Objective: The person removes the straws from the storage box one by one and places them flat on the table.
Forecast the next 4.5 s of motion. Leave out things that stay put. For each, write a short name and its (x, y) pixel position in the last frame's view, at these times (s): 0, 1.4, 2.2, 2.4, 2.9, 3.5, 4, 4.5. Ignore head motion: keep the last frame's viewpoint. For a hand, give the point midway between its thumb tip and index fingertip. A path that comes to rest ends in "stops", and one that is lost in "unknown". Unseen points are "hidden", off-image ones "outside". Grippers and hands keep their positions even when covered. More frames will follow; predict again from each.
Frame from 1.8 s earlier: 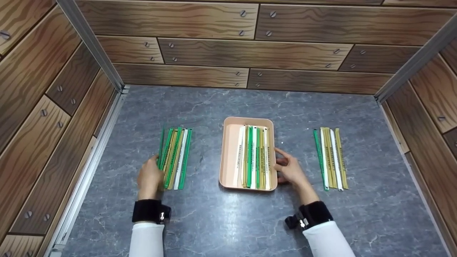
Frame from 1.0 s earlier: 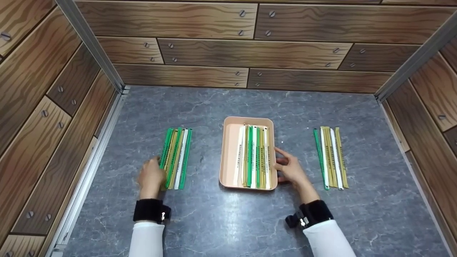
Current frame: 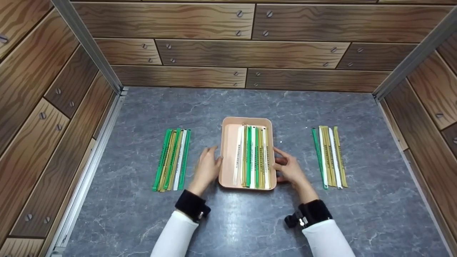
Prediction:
green wrapped straw: (257, 158) (257, 156) (254, 156) (253, 156) (251, 157) (274, 148) (307, 156) (312, 156)
right hand: (278, 158) (260, 162) (254, 163) (254, 164) (254, 165) (279, 151) (311, 158) (316, 157)

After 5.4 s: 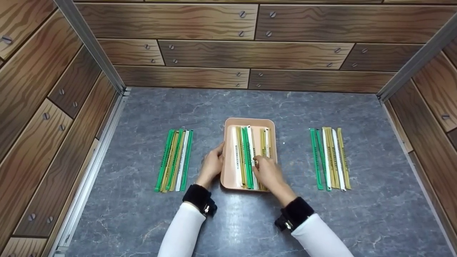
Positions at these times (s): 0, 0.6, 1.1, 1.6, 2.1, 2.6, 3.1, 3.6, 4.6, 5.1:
white wrapped straw: (253, 157) (253, 157) (253, 158) (256, 154) (288, 144) (316, 151) (319, 157) stops
right hand: (260, 165) (257, 168) (260, 168) (266, 163) (296, 156) (324, 163) (328, 165) (295, 159) (270, 165) (264, 165)

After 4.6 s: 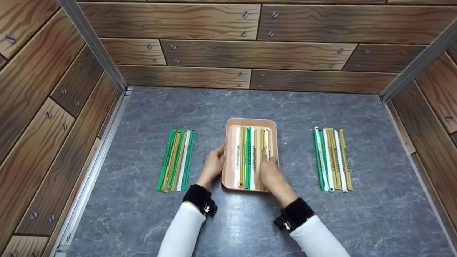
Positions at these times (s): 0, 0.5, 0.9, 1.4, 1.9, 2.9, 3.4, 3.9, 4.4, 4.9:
white wrapped straw: (268, 157) (261, 157) (262, 157) (263, 156) (288, 143) (324, 157) stops
right hand: (272, 166) (265, 165) (265, 166) (267, 164) (296, 157) (321, 162) (271, 164) (269, 167) (269, 170) (271, 165)

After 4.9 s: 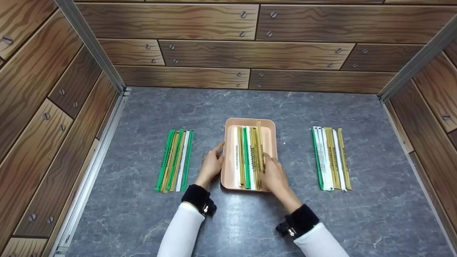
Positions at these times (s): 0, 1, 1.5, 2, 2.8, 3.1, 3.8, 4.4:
gold wrapped straw: (261, 152) (328, 156) (332, 157) stops
gold wrapped straw: hidden (258, 158) (258, 158) (258, 158) (258, 158) (261, 157) (258, 157) (301, 148)
right hand: (270, 164) (333, 167) (335, 163) (281, 162) (265, 168) (267, 169) (267, 164) (306, 155)

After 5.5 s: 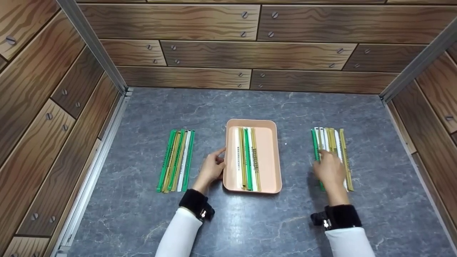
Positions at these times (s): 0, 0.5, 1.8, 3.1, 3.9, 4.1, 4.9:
gold wrapped straw: (256, 159) (256, 159) (256, 158) (274, 147) (319, 157) stops
right hand: (322, 158) (272, 163) (264, 164) (282, 156) (324, 168) (325, 166) (268, 166)

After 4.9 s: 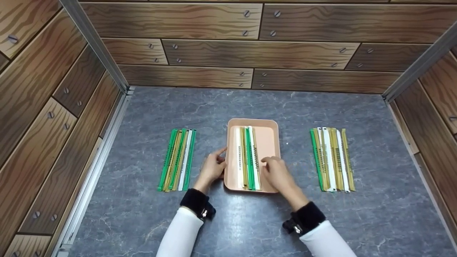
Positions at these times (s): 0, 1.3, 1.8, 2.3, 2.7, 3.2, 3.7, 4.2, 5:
gold wrapped straw: (257, 158) (260, 158) (260, 159) (266, 157) (297, 149) (330, 156) (332, 158) stops
right hand: (269, 166) (269, 169) (269, 169) (272, 163) (304, 158) (332, 163) (331, 162) (281, 160) (255, 170)

